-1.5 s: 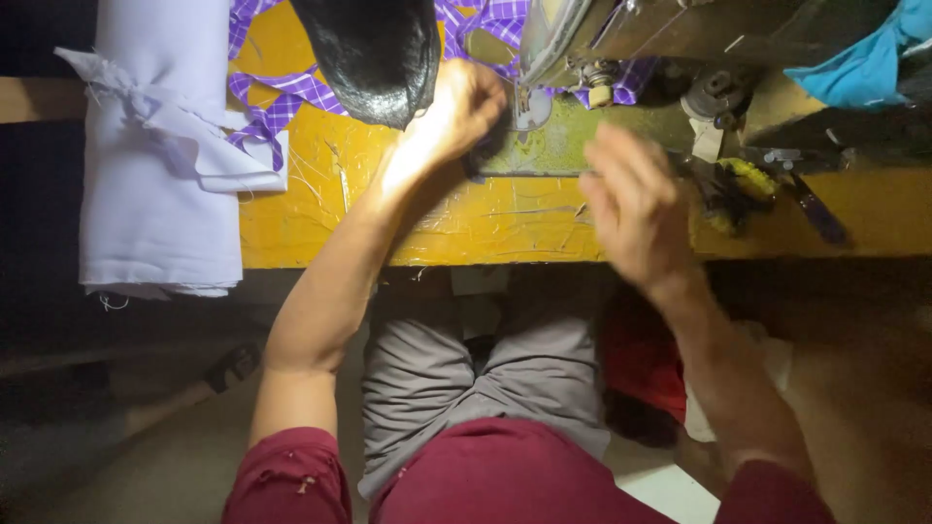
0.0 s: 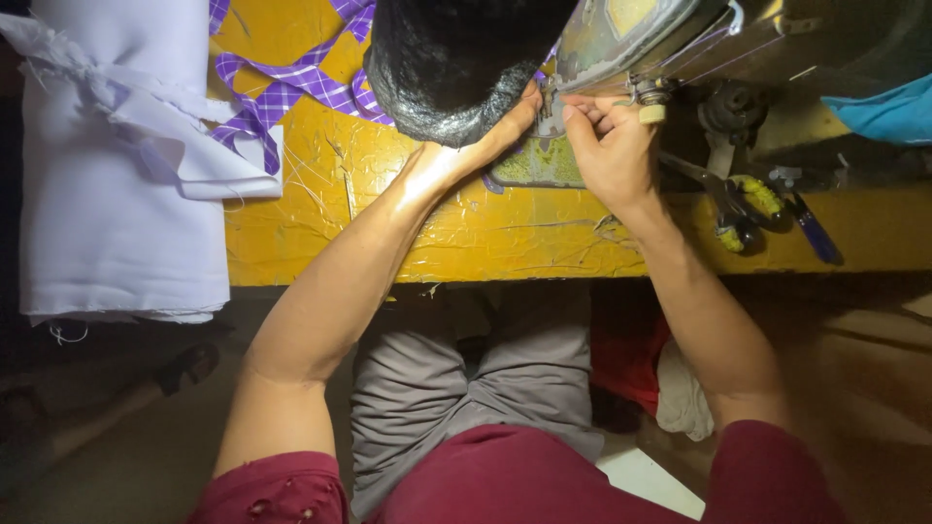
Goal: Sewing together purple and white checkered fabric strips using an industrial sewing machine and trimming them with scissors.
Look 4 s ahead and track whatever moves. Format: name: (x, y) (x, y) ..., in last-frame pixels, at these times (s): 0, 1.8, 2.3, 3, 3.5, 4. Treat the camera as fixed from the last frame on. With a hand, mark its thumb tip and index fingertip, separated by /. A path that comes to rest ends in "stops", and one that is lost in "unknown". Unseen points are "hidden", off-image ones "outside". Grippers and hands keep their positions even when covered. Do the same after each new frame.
left hand: (491, 92)/(511, 69) (498, 88)/(536, 73) (511, 117)/(535, 87) (496, 89)/(541, 76) (497, 99)/(553, 94) (534, 97)/(538, 90)

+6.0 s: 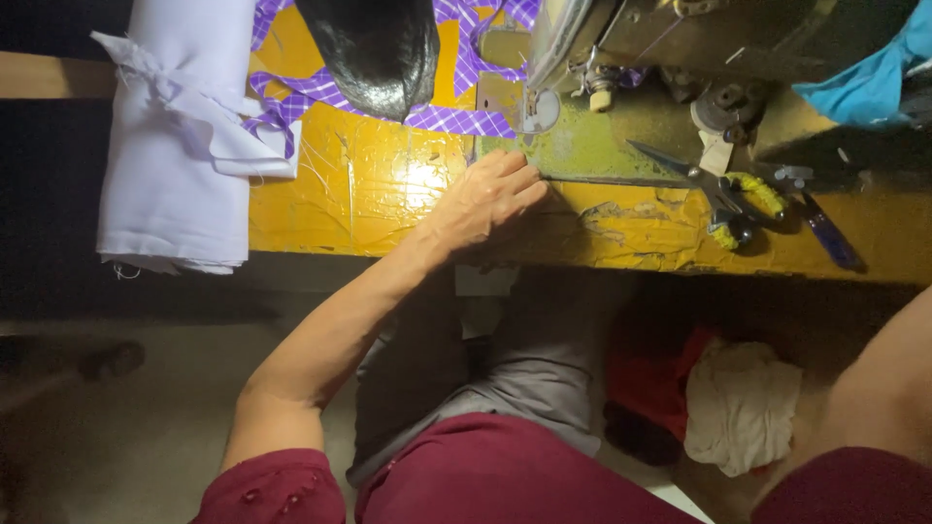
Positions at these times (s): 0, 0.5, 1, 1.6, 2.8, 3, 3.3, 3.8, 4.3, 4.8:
purple checkered fabric strip: hidden hidden hidden hidden (325, 168) (310, 256) (296, 338) (337, 333) (354, 246) (368, 417)
left hand: (537, 197)/(529, 198) (544, 223)/(535, 224) (557, 260)/(542, 266) (561, 262)/(549, 261) (335, 214)/(335, 214) (255, 337)/(229, 337) (255, 504)/(273, 521) (216, 512)/(203, 521) (356, 288)/(353, 292) (356, 492)/(362, 473)

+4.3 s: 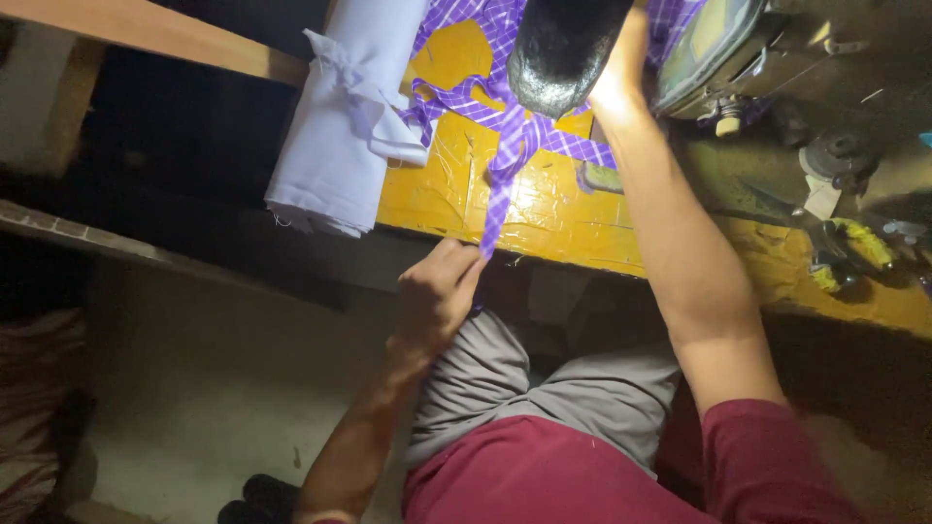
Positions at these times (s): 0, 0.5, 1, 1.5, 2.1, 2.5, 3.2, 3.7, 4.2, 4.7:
purple checkered fabric strip: (492, 226) (462, 389) (450, 412) (465, 366) (463, 343) (467, 324) (467, 334) (478, 328) (497, 243) (505, 256)
long purple checkered fabric strip: (561, 143) (561, 143) (520, 96) (593, 139) stops
left hand: (486, 263)/(482, 266) (443, 455)/(450, 441) (496, 379)/(497, 357) (537, 204)/(540, 184) (574, 147)/(568, 139) (582, 174)/(557, 170) (574, 173)/(595, 149) (607, 153)/(617, 131) (622, 183)/(622, 149) (650, 215)/(659, 188)
right hand: (523, 96)/(548, 92) (508, 96)/(515, 71) (533, 84)/(540, 60) (617, 195)/(627, 165) (651, 146)/(665, 130) (656, 163)/(658, 142) (669, 173)/(656, 158) (704, 159)/(684, 137) (648, 175)/(648, 180) (663, 196)/(662, 199)

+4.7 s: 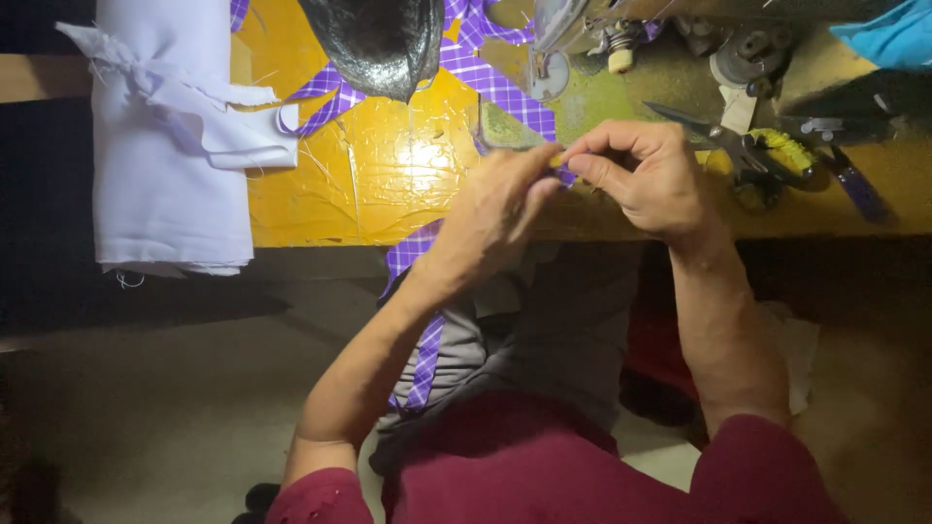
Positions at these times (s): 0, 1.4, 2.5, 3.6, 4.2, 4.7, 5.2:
purple checkered fabric strip: (402, 262) (438, 348) (443, 330) (467, 263) (463, 269) (463, 276) (455, 281)
long purple checkered fabric strip: (492, 86) (492, 86) (488, 80) (494, 52) (489, 46) stops
left hand: (552, 180)/(557, 146) (515, 198)/(536, 143) (523, 162)/(551, 130) (516, 121)/(540, 90) (521, 116)/(540, 93) (519, 117)/(541, 93) (511, 118)/(536, 89)
right hand: (561, 156)/(561, 160) (550, 104)/(555, 107) (578, 92)/(571, 89) (573, 93)/(543, 88) (582, 91)/(553, 76) (569, 69)/(578, 96) (817, 112)/(823, 114)

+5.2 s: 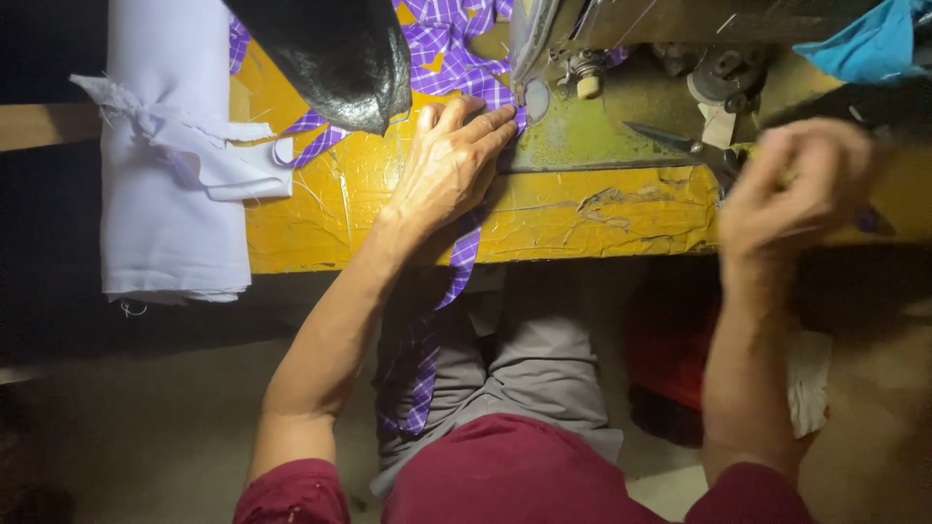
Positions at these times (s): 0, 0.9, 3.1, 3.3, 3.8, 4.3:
scissors with yellow-wrapped handles: (711, 154) (711, 154) (711, 154) (711, 154) (709, 173) (520, 247)
purple checkered fabric strip: (444, 303) (441, 302) (448, 284) (448, 283) (438, 298) (441, 303)
long purple checkered fabric strip: (469, 76) (469, 71) (455, 8) (423, 47) (323, 124) (318, 128)
left hand: (493, 145)/(515, 117) (481, 140)/(511, 107) (429, 39)/(429, 21) (360, 63)/(366, 38) (419, 119)/(379, 103) (420, 124)/(384, 99)
right hand: (782, 131)/(789, 132) (831, 159)/(879, 112) unknown

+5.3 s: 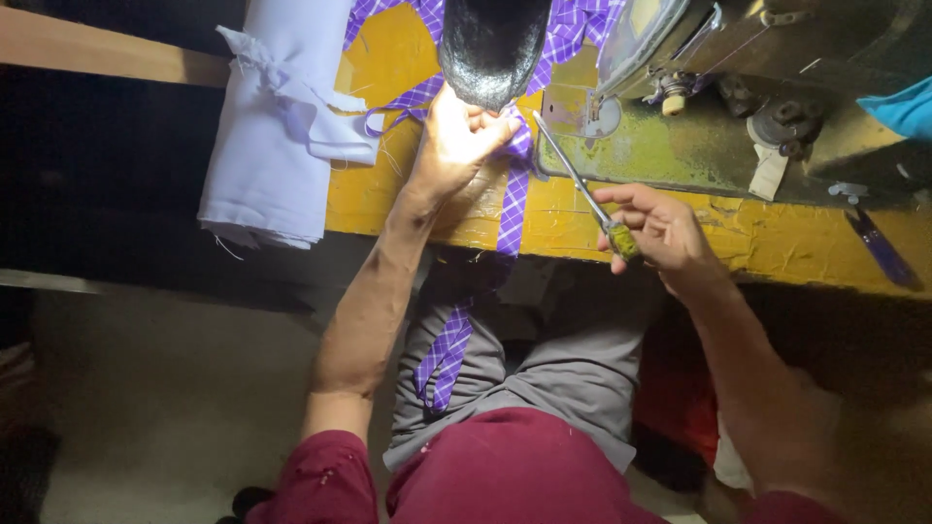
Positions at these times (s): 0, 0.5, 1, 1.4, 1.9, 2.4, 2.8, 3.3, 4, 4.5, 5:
scissors with yellow-wrapped handles: (594, 204) (604, 204) (664, 194) (721, 185) stops
purple checkered fabric strip: (502, 268) (504, 275) (506, 275) (506, 270) (505, 261) (508, 257) (505, 257) (505, 258) (506, 257) (547, 257) (546, 275)
left hand: (519, 120)/(489, 97) (531, 166)/(521, 174) (521, 149)/(522, 158) (512, 141)/(485, 156) (493, 127)/(482, 138) (500, 150)/(500, 152) (493, 144)/(495, 148) (506, 163)/(515, 160) (502, 156)/(508, 159) (500, 165)/(508, 123) (504, 168)/(512, 132)
right hand: (622, 233)/(595, 199) (649, 249)/(616, 199) (689, 243)/(680, 193) (571, 189)/(588, 139) (521, 154)/(529, 138) (532, 148)/(530, 150) (537, 141)/(531, 148) (542, 146)/(532, 153) (529, 146)/(534, 151) (532, 187)/(536, 154) (568, 168)/(582, 193)

